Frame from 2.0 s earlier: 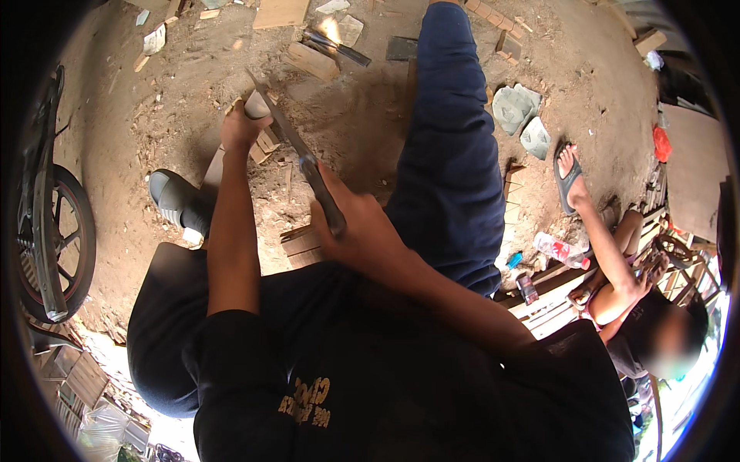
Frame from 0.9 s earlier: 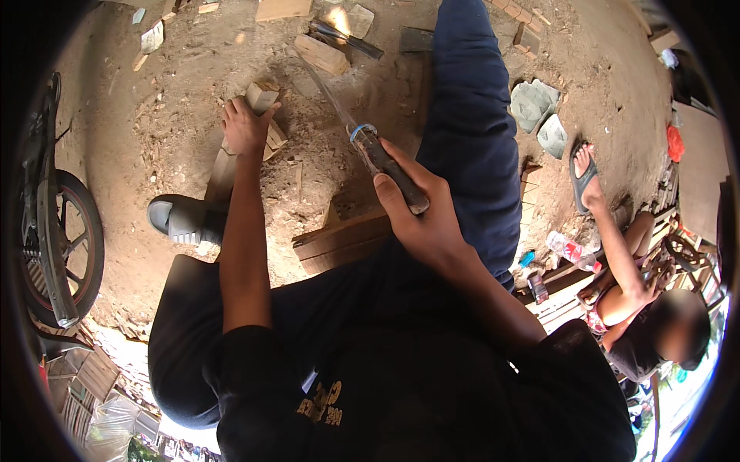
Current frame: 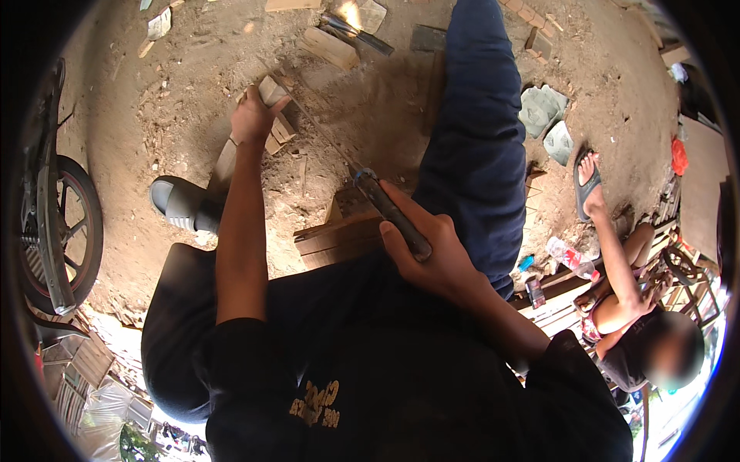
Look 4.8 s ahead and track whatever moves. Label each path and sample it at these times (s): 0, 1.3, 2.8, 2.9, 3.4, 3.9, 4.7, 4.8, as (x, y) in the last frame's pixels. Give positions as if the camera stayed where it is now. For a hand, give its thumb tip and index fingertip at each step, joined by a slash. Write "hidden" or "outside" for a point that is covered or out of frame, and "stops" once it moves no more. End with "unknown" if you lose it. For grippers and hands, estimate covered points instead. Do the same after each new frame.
hand saw with dark handle: (351, 165) (331, 122) (331, 136) (358, 162) (340, 170) (388, 193) (372, 183) (357, 160)
right hand: (386, 228)/(385, 184) (371, 177)/(374, 139) (371, 186)/(370, 153) (387, 207)/(386, 170) (386, 225)/(383, 184) (422, 241)/(423, 205) (410, 232)/(410, 192) (403, 211)/(403, 178)

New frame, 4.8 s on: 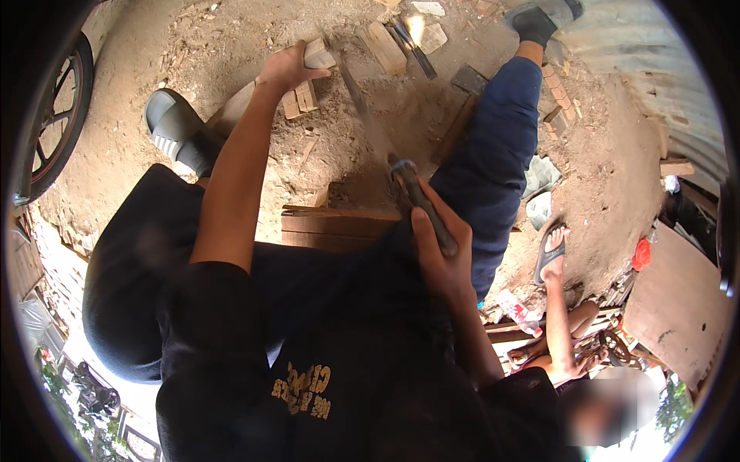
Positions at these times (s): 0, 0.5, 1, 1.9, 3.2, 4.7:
hand saw with dark handle: (390, 159) (386, 177) (372, 118) (381, 160) (366, 180) (363, 105)
right hand: (416, 221)/(421, 192) (409, 225)/(414, 190) (393, 188)/(398, 158) (388, 221)/(397, 184) (368, 240)/(385, 198) (356, 171)/(376, 132)

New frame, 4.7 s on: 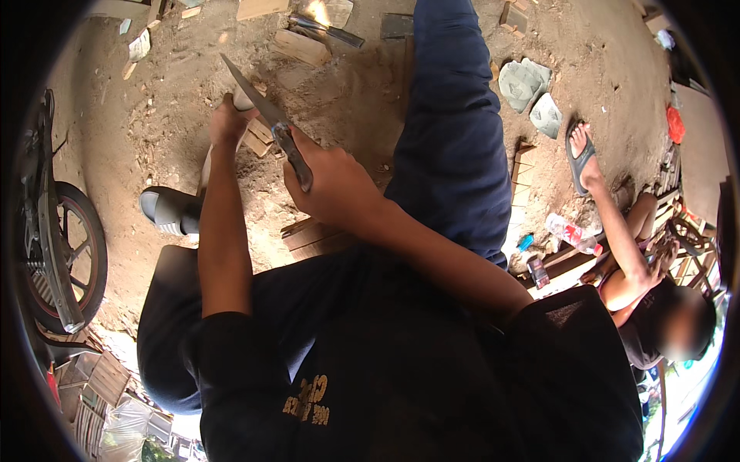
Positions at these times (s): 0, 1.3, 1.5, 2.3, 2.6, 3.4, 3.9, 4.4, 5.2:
hand saw with dark handle: (275, 121) (313, 163) (295, 140) (297, 134) (279, 123) (261, 107) (249, 91) (277, 119) (268, 117)
right hand: (303, 180)/(304, 134) (350, 214)/(347, 171) (332, 188)/(330, 147) (320, 170)/(315, 132) (300, 160)/(294, 120) (285, 135)/(282, 104) (279, 121)/(276, 95) (294, 140)/(287, 110) (297, 170)/(296, 124)

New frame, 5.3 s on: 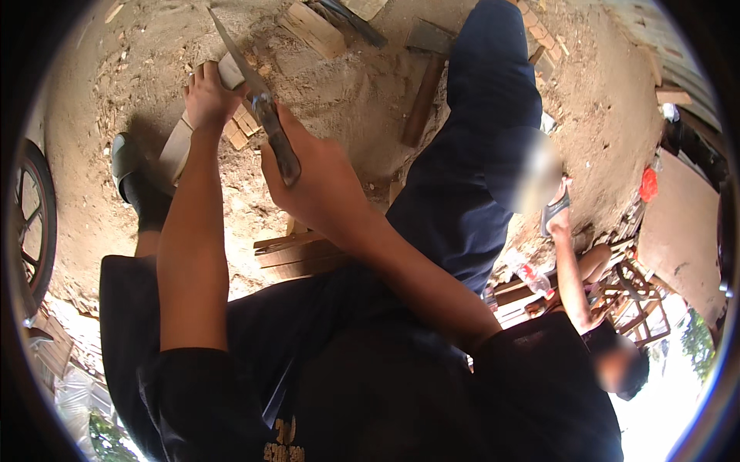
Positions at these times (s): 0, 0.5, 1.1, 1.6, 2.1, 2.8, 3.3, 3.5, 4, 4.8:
hand saw with dark handle: (257, 92) (300, 154) (313, 180) (297, 166) (297, 197) (295, 202) (319, 215) (287, 158) (305, 187) (271, 139)
left hand: (244, 83)/(214, 67) (243, 85)/(210, 76) (245, 87)/(209, 81) (247, 85)/(211, 79) (243, 83)/(209, 80) (239, 85)/(208, 79) (243, 86)/(211, 83) (243, 83)/(211, 79) (245, 83)/(210, 74) (258, 89)/(225, 74)
right hand: (289, 182)/(296, 126) (308, 226)/(323, 163) (339, 250)/(348, 197) (324, 254)/(334, 194) (317, 292)/(324, 226) (316, 304)/(320, 243) (330, 285)/(343, 223) (310, 244)/(321, 187) (327, 266)/(330, 215) (299, 222)/(302, 180)

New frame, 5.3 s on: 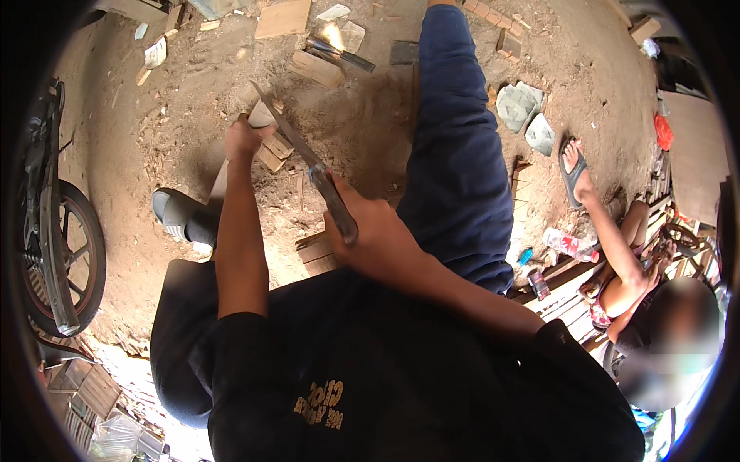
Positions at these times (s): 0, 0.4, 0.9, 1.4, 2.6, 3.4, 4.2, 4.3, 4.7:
hand saw with dark handle: (309, 157) (305, 150) (283, 114) (311, 149) (324, 124) (296, 108) (268, 92) (281, 104) (287, 112)
left hand: (278, 124)/(249, 117) (277, 126)/(246, 114) (282, 126)/(254, 118) (277, 129)/(243, 121) (236, 99)/(222, 112) (242, 104)/(229, 109) stops
right hand: (323, 206)/(322, 173) (320, 199)/(319, 169) (308, 171)/(305, 141) (327, 195)/(326, 159) (367, 165)/(360, 133) (331, 137)/(324, 112) (300, 126)/(296, 103) (303, 130)/(298, 107) (309, 138)/(303, 111)

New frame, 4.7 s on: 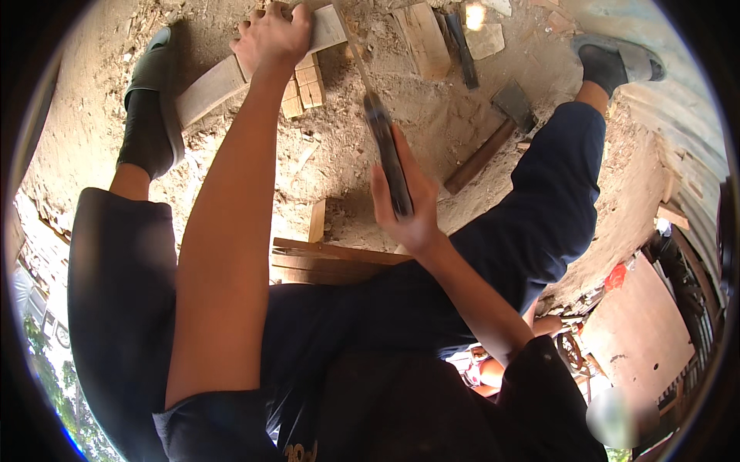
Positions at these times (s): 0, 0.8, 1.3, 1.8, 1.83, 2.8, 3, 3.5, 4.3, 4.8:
hand saw with dark handle: (369, 92) (386, 60) (458, 63) (460, 117) (459, 110) (452, 112) (426, 110) (416, 129) (435, 223) (458, 259)
pale wooden plank: (249, 66) (245, 63) (245, 65) (256, 73) (258, 66) (261, 70) (266, 72) (284, 65) (273, 61) (266, 59)
left hand: (297, 7)/(273, 5) (292, 8)/(268, 4) (293, 9)/(270, 6) (318, 66)/(287, 36) (316, 72)/(286, 38) (321, 68)/(284, 41) (332, 70)/(292, 45) (348, 61)/(306, 31) (323, 63)/(294, 33) (320, 56)/(293, 25)
right hand: (373, 154)/(391, 110) (384, 120)/(401, 86) (464, 130)/(460, 99) (462, 178)/(461, 147) (461, 175)/(459, 145) (451, 169)/(453, 134) (436, 177)/(440, 137) (419, 202)/(429, 158) (429, 309)/(450, 253) (453, 324)/(473, 276)

